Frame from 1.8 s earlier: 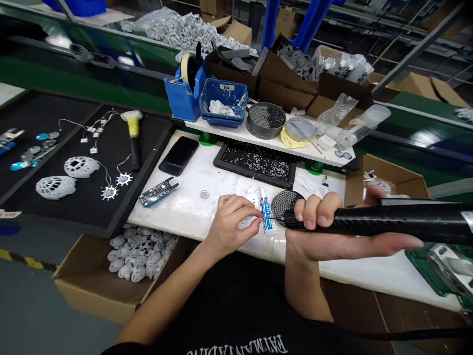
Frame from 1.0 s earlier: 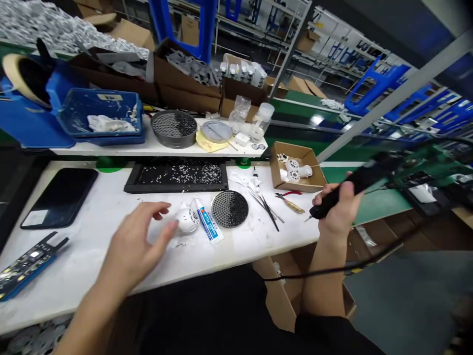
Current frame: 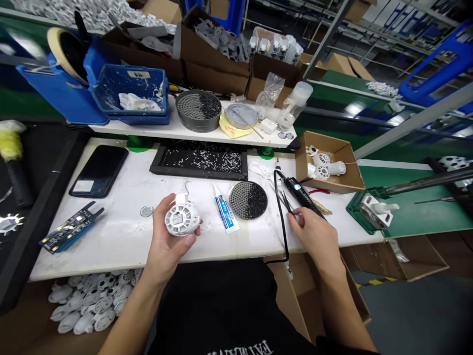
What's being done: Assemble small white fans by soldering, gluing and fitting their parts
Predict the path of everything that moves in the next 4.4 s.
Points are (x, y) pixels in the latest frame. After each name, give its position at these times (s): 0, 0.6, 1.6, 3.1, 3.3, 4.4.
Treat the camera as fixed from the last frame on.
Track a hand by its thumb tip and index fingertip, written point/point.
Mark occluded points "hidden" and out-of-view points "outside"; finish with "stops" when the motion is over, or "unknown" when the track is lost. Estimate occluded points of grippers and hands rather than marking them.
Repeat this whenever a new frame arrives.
black tweezers: (288, 206) (263, 232) (230, 244) (251, 239) (261, 254) (330, 192)
white fan front shell with square window: (181, 218) (198, 248) (216, 266) (212, 269) (215, 274) (214, 268)
left hand: (193, 228)/(174, 195) (187, 234)/(208, 222) (211, 258)/(230, 247) (207, 249)/(222, 242) (211, 253)/(227, 249) (210, 249)/(224, 249)
right hand: (291, 216)/(296, 217) (264, 234)/(259, 229) (221, 261)/(238, 253) (246, 247)/(257, 255) (249, 261)/(262, 271) (316, 190)/(309, 192)

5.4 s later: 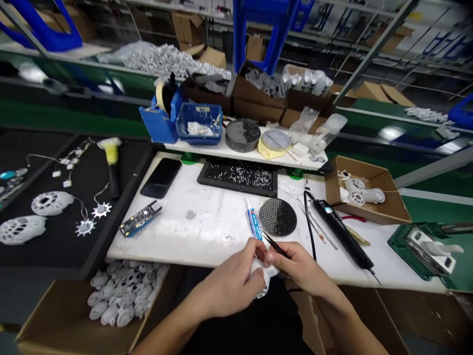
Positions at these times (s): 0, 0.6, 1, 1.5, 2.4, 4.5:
black tweezers: (276, 247) (275, 247) (274, 253) (264, 260) (269, 256) (341, 220)
white fan front shell with square window: (260, 279) (253, 256) (251, 260) (249, 266) (246, 279) (233, 251)
left hand: (261, 269)/(265, 261) (253, 267)/(259, 241) (248, 265)/(260, 243) (252, 268)/(263, 252) (255, 266)/(266, 246) (229, 229)/(243, 229)
right hand: (266, 257)/(266, 266) (260, 257)/(264, 262) (261, 261)/(258, 264) (273, 263)/(258, 263) (264, 266)/(263, 269) (331, 229)/(325, 219)

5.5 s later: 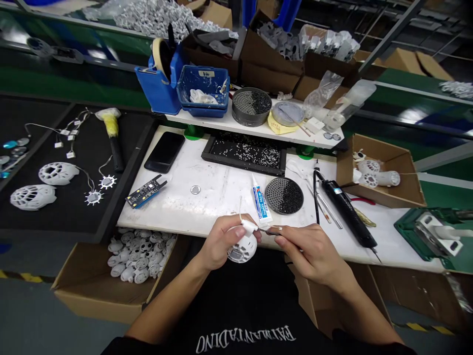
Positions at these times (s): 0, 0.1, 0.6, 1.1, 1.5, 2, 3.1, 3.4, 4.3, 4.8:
black tweezers: (271, 232) (270, 233) (270, 237) (272, 243) (269, 251) (242, 198) (315, 207) stops
white fan front shell with square window: (241, 247) (239, 249) (241, 254) (247, 264) (243, 263) (226, 212) (248, 215) (244, 222) (254, 204) (185, 167)
white fan rear shell with lattice grille: hidden hidden hidden hidden hidden hidden hidden hidden (207, 225) (175, 243)
white cylindrical fan core: hidden hidden hidden hidden hidden hidden hidden hidden (207, 228) (173, 248)
star-shaped wired cooling plate: hidden hidden hidden hidden hidden hidden hidden hidden (208, 228) (177, 249)
left hand: (244, 225)/(260, 237) (239, 220)/(258, 239) (242, 223)/(260, 248) (245, 233)/(265, 258) (259, 260)/(265, 257) (233, 195)/(235, 201) (242, 198)/(251, 201) (239, 201)/(249, 205) (200, 208)/(217, 209) (163, 223)/(182, 225)
right hand: (280, 240)/(268, 233) (280, 242)/(268, 235) (282, 246)/(269, 238) (283, 247)/(270, 239) (294, 251)/(271, 244) (266, 208)/(247, 196) (344, 206)/(343, 195) (321, 205)/(328, 187) (236, 216)/(251, 180) (172, 179)/(184, 158)

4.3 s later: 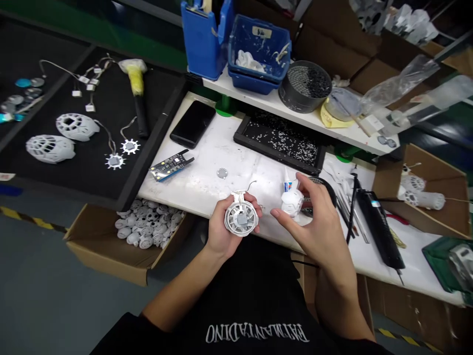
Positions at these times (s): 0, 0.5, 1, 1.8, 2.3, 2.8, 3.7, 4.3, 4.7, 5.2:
white fan front shell with square window: (292, 202) (215, 145) (210, 149) stops
white fan rear shell with lattice grille: (241, 216) (209, 229) (204, 230) (245, 226) (217, 192) (203, 191) stops
white cylindrical fan core: (241, 219) (206, 235) (202, 236) (272, 243) (275, 212) (273, 210) (275, 208) (266, 215) stops
star-shaped wired cooling plate: (242, 219) (210, 236) (206, 240) (279, 245) (270, 208) (272, 208) (279, 188) (232, 159) stops
left hand: (235, 195)/(252, 200) (196, 206)/(215, 211) (190, 203)/(212, 210) (243, 201)/(259, 208) (227, 189)/(225, 180) (262, 212)/(268, 207) (262, 206)/(262, 193) (268, 225)/(270, 207) (266, 222)/(269, 205) (266, 221)/(269, 203)
right hand: (274, 212)/(296, 175) (202, 157)/(217, 135) (210, 242)/(203, 193) (273, 258)/(281, 221) (270, 220)/(275, 200) (280, 217)/(280, 216) (290, 198)/(289, 198) (241, 158)/(243, 161) (300, 183)/(296, 184) (371, 211)/(367, 209)

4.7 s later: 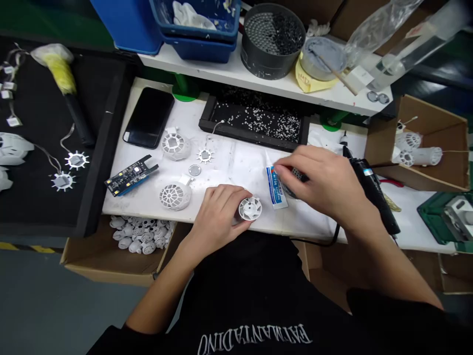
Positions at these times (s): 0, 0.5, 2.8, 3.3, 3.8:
white cylindrical fan core: (250, 209) (249, 207) (263, 211) stops
thin brown-handled pick tool: hidden hidden (304, 219) (294, 221) (300, 228)
left hand: (250, 216)/(250, 198) (252, 214)/(251, 194) (265, 218)/(263, 200) stops
right hand: (279, 168)/(276, 169) (362, 182)/(358, 181) (283, 220)/(282, 216) (271, 216)/(273, 221) (283, 223)/(276, 215)

